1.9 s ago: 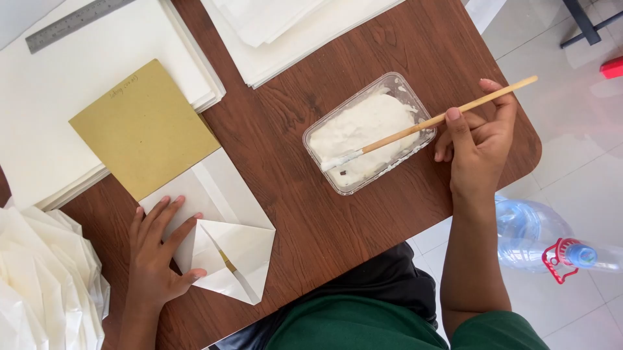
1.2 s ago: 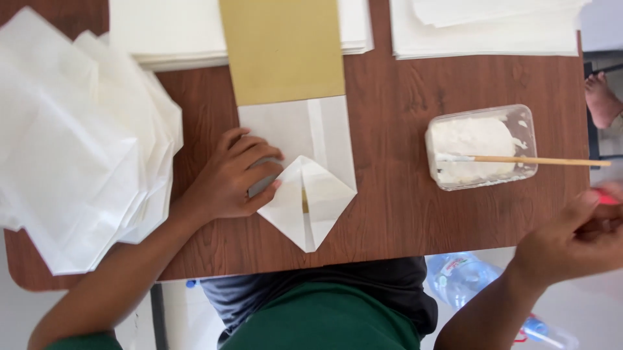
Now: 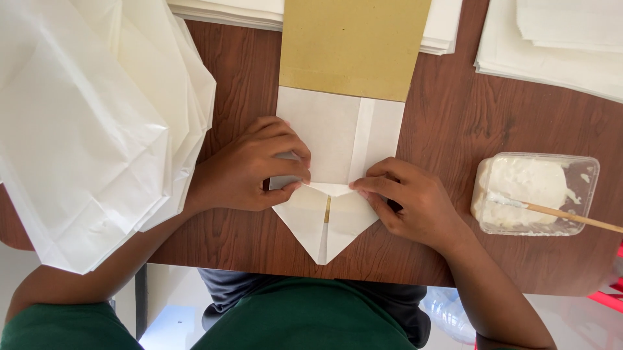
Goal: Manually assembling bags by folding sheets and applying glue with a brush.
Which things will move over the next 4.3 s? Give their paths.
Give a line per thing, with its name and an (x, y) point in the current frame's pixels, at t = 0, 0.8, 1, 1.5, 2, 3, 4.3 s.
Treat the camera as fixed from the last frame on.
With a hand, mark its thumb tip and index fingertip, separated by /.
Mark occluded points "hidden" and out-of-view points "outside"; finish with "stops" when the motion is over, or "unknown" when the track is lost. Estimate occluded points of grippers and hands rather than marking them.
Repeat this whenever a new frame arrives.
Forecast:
left hand: (299, 183)/(301, 183) (310, 187)/(297, 180) (311, 189)/(298, 182) (309, 194)/(300, 194) (314, 197)/(311, 191) (302, 191)/(293, 194) (298, 181)/(301, 177)
right hand: (362, 186)/(355, 185) (367, 194)/(355, 200) (366, 195)/(354, 202) (342, 193)/(340, 182) (353, 196)/(341, 181) (346, 203)/(336, 183) (345, 211)/(335, 226)

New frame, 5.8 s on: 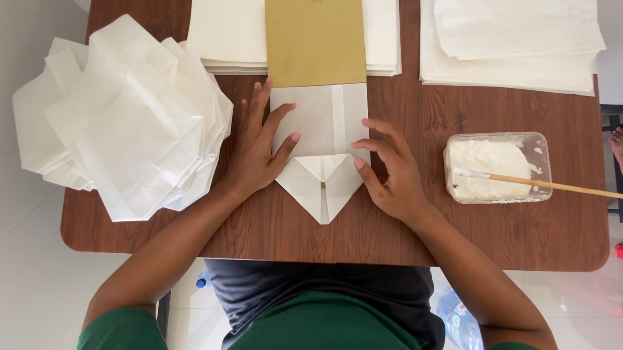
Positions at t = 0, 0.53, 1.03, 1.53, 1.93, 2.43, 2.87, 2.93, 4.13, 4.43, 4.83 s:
wooden glue brush: (540, 184) (540, 184) (540, 184) (549, 190) (581, 210) (546, 222) (425, 181) (418, 181) (399, 222) (402, 211) (413, 220)
left hand: (296, 135)/(295, 108) (311, 162)/(307, 130) (314, 156)/(312, 128) (313, 156)/(309, 129) (319, 157)/(308, 126) (317, 163)/(311, 126) (331, 168)/(331, 119) stops
right hand: (358, 158)/(353, 147) (395, 187)/(394, 179) (607, 224)/(581, 210) (600, 184)/(582, 185) outside (613, 229)/(585, 238) (444, 172)/(439, 171) (436, 174)/(435, 168) (414, 222)/(416, 221) (426, 209)/(430, 210) (428, 211)/(446, 218)

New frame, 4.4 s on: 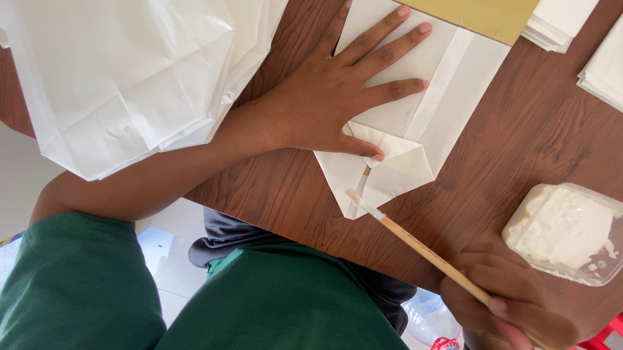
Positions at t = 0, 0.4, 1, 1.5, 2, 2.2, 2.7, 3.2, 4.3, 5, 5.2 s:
wooden glue brush: (462, 280) (465, 287) (459, 276) (468, 269) (476, 270) (482, 292) (483, 301) (490, 296) (490, 295) (473, 294) (502, 299)
right hand: (515, 329)/(506, 310) (504, 311)/(516, 319) (489, 312)/(482, 288) (487, 287)/(474, 270) (490, 285)/(471, 264) (527, 305)/(528, 313) (536, 338)/(512, 317) (569, 348)/(541, 322) outside/(513, 313) (509, 331)/(482, 299) outside/(542, 315)

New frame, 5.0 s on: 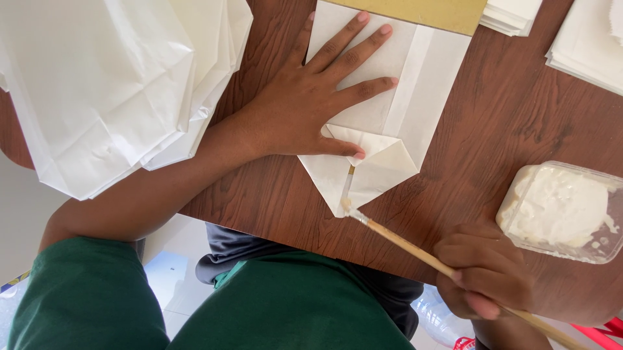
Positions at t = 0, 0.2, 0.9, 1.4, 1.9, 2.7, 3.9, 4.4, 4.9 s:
wooden glue brush: (458, 277) (487, 279) (482, 258) (488, 271) (509, 263) (552, 243) outside (608, 252) (608, 252)
white paper bag: (375, 108) (375, 108) (375, 108) (375, 108) (373, 108) (372, 113) (384, 111) (381, 117) (368, 131)
left hand: (360, 155)/(393, 85) (359, 155)/(393, 85) (360, 157)/(394, 84) (362, 156)/(394, 86) (363, 157)/(393, 84) (362, 158)/(394, 84) (369, 145)/(394, 85) (370, 152)/(393, 84) (358, 155)/(380, 96)
right hand: (492, 309)/(472, 284) (563, 331)/(531, 292) (530, 293)/(501, 266) (551, 314)/(523, 284) (570, 289)/(536, 260) outside/(595, 270) outside (398, 265)/(404, 268) (361, 225)/(350, 230)

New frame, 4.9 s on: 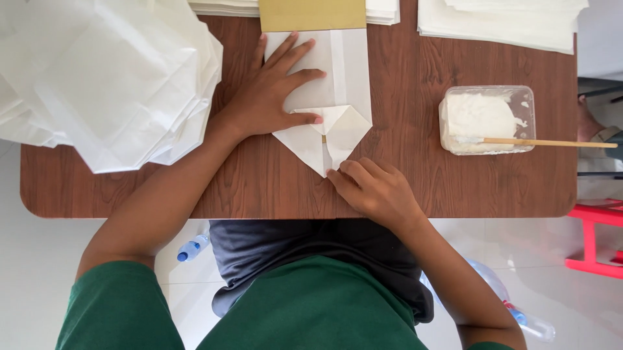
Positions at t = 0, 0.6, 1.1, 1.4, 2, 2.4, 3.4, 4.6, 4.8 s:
white paper bag: (321, 97) (316, 91) (319, 82) (321, 78) (319, 78) stops
left hand: (322, 120)/(322, 78) (318, 118)/(312, 111) (320, 115)/(313, 106) (320, 109)/(312, 104) (321, 121)/(314, 123) (320, 118)/(312, 123) (323, 111)/(317, 107) (321, 120)/(326, 104) (320, 122)/(324, 105)
right hand: (342, 167)/(335, 171) (335, 157)/(341, 148) (337, 143)/(344, 146) (335, 132)/(340, 131) (334, 132)/(341, 127) (335, 125)/(339, 121) (331, 128)/(346, 116) (319, 128)/(340, 92) (330, 133)/(339, 91)

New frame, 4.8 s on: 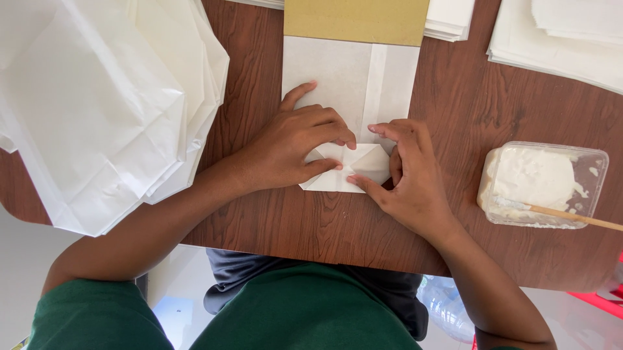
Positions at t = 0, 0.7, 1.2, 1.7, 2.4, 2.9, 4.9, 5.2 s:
white paper bag: (347, 117) (345, 111) (350, 115) (349, 115) (350, 119) (381, 112) (397, 100) (125, 120)
yellow cardboard template: (355, 20) (355, 20) (355, 20) (355, 20) (355, 20) outside outside outside
left hand: (340, 164)/(349, 149) (341, 160)/(358, 139) (346, 189)/(343, 186) (339, 192)/(350, 179) (336, 198)/(360, 138) (355, 199)/(371, 154) outside outside
right hand: (350, 179)/(371, 132) (345, 164)/(364, 151) (363, 196)/(363, 183) (352, 198)/(363, 184) (405, 130)/(420, 130) (420, 140)/(435, 130) (377, 202)/(361, 182) (230, 191)/(273, 145)

